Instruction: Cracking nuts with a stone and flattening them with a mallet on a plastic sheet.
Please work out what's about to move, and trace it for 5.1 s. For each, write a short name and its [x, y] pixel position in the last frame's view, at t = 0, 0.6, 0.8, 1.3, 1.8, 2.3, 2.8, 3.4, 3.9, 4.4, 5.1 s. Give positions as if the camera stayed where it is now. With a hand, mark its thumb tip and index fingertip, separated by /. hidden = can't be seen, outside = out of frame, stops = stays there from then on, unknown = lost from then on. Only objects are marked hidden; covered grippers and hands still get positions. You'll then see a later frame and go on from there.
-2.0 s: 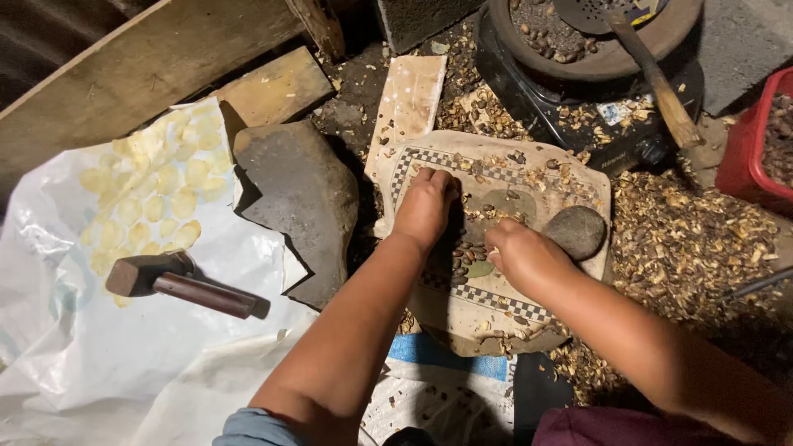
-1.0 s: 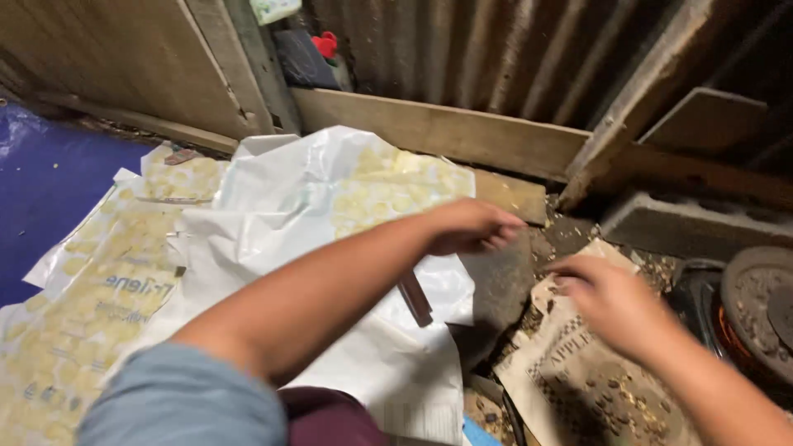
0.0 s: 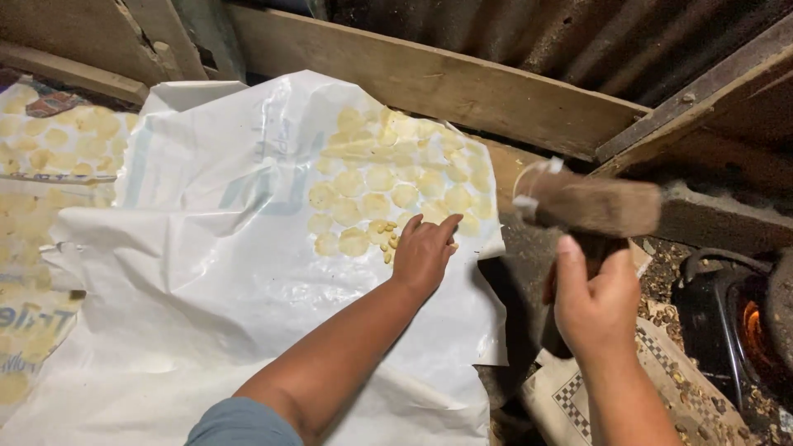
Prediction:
mallet with dark wooden handle: [592, 229] [504, 239] [484, 257] [503, 251] [484, 262] [573, 275] [493, 282] [484, 283] [507, 268] [598, 251] [466, 270]
left hand: [452, 249]/[460, 214] [405, 217]/[397, 187] [408, 225]/[411, 223] [430, 253]/[433, 223] [416, 220]/[418, 215] [459, 278]/[468, 251] [381, 229]/[387, 225] [401, 237]/[399, 212] [414, 241]/[411, 239] [445, 268]/[448, 236] [374, 243]/[378, 236]
right hand: [561, 242]/[565, 245] [488, 248]/[518, 243] [477, 269]/[497, 271] [482, 269]/[501, 276] [476, 276]/[506, 271] [531, 288]/[541, 290] [477, 300]/[498, 303] [475, 302]/[506, 296] [487, 280]/[517, 277] [556, 265]/[562, 266] [458, 291]/[488, 277]

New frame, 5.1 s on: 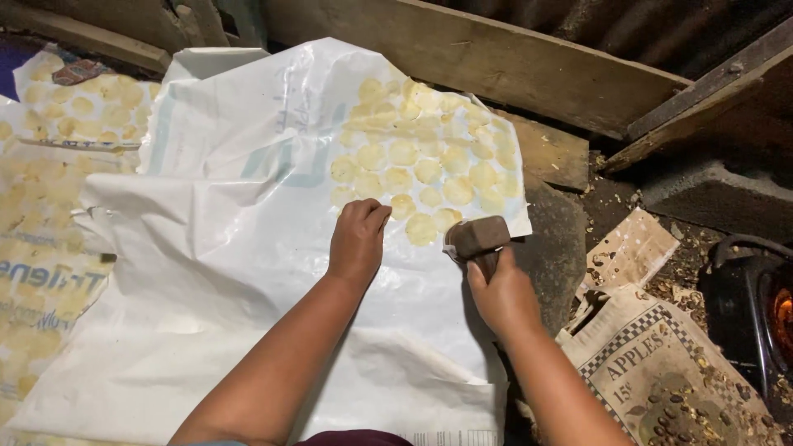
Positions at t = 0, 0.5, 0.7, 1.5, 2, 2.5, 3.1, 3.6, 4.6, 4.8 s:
mallet with dark wooden handle: [482, 248] [512, 236] [617, 213] [484, 259] [478, 258] [534, 227] [473, 260] [421, 241] [442, 272] [442, 272]
white plastic sheet with flattened chips: [300, 242] [300, 242] [300, 242] [300, 242] [300, 242] [300, 242] [300, 242] [300, 242] [299, 208] [298, 216]
left hand: [387, 218]/[391, 212] [437, 242]/[445, 227] [456, 243]/[470, 223] [391, 237]/[386, 228] [410, 241]/[409, 229] [421, 243]/[426, 237] [385, 251]/[390, 242] [340, 238]/[348, 220] [99, 182]/[96, 182] [93, 213]/[61, 207]
right hand: [472, 269]/[503, 256] [490, 257]/[512, 258] [574, 235]/[590, 232] [472, 283]/[497, 276] [465, 287]/[486, 294] [499, 250]/[518, 257] [456, 282]/[482, 288] [411, 265]/[435, 254] [559, 178]/[559, 170] [571, 198]/[571, 197]

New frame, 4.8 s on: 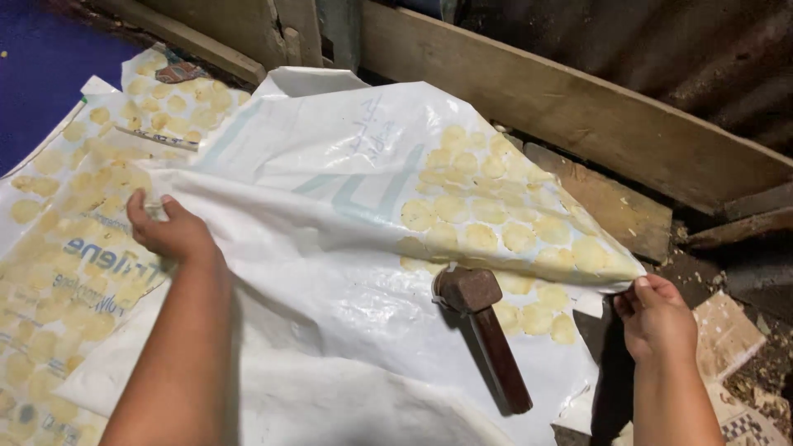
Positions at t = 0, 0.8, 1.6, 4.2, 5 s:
mallet with dark wooden handle: [484, 325] [550, 340] [510, 340] [544, 344] [544, 344]
white plastic sheet with flattened chips: [378, 263] [375, 283] [375, 256] [531, 321] [531, 321]
left hand: [167, 203]/[140, 194] [451, 248]/[431, 191] [481, 199]/[474, 180] outside/[441, 438] outside
right hand: [646, 281]/[646, 280] [537, 374]/[565, 365] [512, 405]/[538, 369] outside outside

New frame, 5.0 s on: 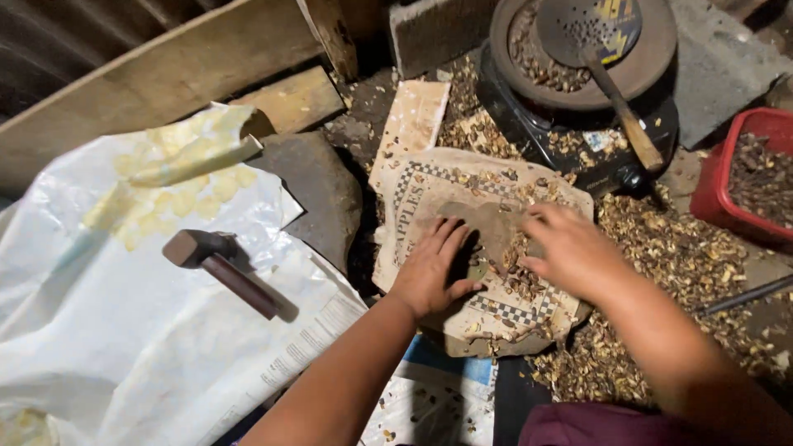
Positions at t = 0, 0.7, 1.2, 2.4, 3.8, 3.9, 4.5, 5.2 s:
round grey stone: [546, 238] [539, 232] [518, 233] [499, 226] [507, 228] [492, 228] [491, 228] [484, 239]
small batch of brown roasted nuts: [476, 254] [488, 245] [476, 244] [461, 239] [472, 242] [471, 243] [462, 247] [455, 270]
left hand: [476, 288]/[464, 228] [492, 249]/[480, 240] [476, 248]/[472, 240] [462, 240]/[459, 233] [475, 243]/[467, 236] [465, 241]/[459, 227] [462, 241]/[453, 231] [447, 246]/[451, 234]
right hand: [523, 264]/[515, 235] [522, 228]/[530, 208] [500, 243]/[505, 212] [486, 235]/[490, 212] [498, 235]/[502, 207] [479, 236]/[478, 207] [479, 238]/[480, 206] [471, 258]/[469, 234]

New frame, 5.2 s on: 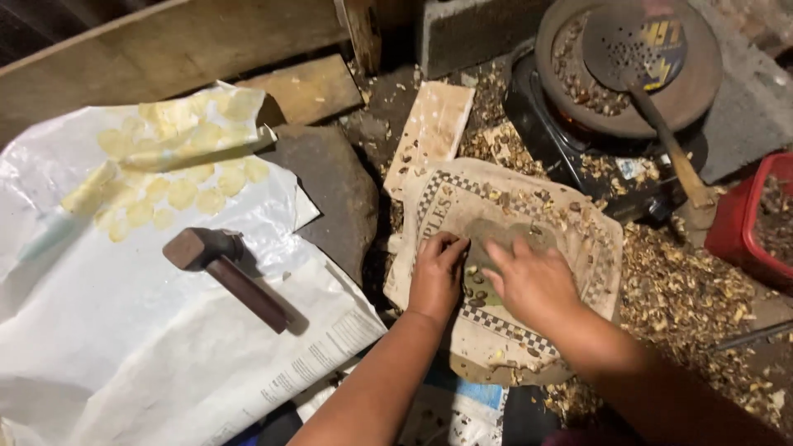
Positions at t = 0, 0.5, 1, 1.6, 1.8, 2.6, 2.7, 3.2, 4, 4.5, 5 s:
round grey stone: [502, 250] [491, 237] [488, 226] [486, 235] [496, 240] [471, 259] [475, 244] [483, 251] [486, 247] stops
left hand: [464, 256]/[469, 243] [459, 250]/[465, 236] [462, 244]/[461, 232] [458, 256]/[454, 235] [460, 258]/[460, 245] [447, 263]/[445, 248] [444, 261]/[444, 246] [438, 271]/[450, 258] [397, 358]/[393, 351] [385, 296]/[372, 273] [380, 296]/[377, 276]
right hand: [491, 273]/[489, 246] [483, 251]/[477, 225] [485, 241]/[478, 211] [480, 253]/[477, 227] [488, 248]/[497, 221] [466, 275]/[462, 244] [462, 262]/[467, 227] [470, 262]/[484, 234] [468, 273]/[470, 238] [468, 271]/[471, 237] [471, 267]/[475, 231]

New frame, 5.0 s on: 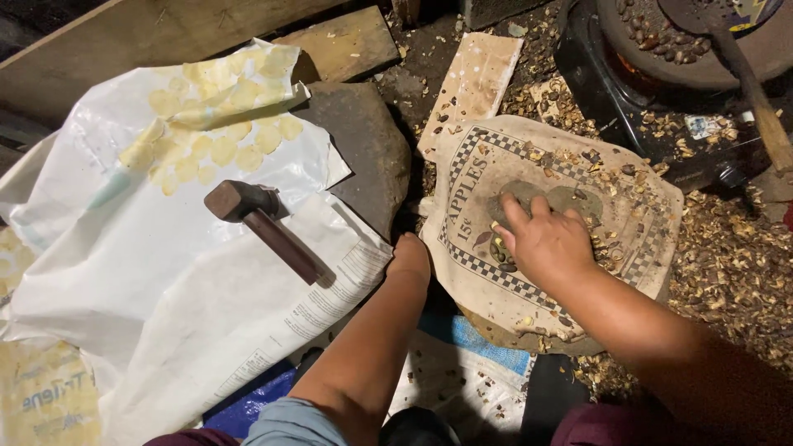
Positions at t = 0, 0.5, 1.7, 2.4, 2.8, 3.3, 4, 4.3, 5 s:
round grey stone: [519, 206] [569, 184] [585, 180] stops
left hand: [409, 261]/[407, 242] [433, 238]/[435, 242] [556, 261]/[552, 241] [546, 254]/[541, 240] [523, 252]/[522, 244] [534, 261]/[540, 256] [539, 250]/[529, 264] [523, 298]/[520, 304] [503, 231]/[495, 221]
right hand: [501, 232]/[508, 196] [562, 216]/[558, 178] [557, 247]/[555, 248] [553, 238]/[554, 265] [534, 276]/[534, 259] [568, 255]/[565, 252] [584, 231]/[577, 247] [563, 255]/[561, 246] [570, 259]/[564, 250]

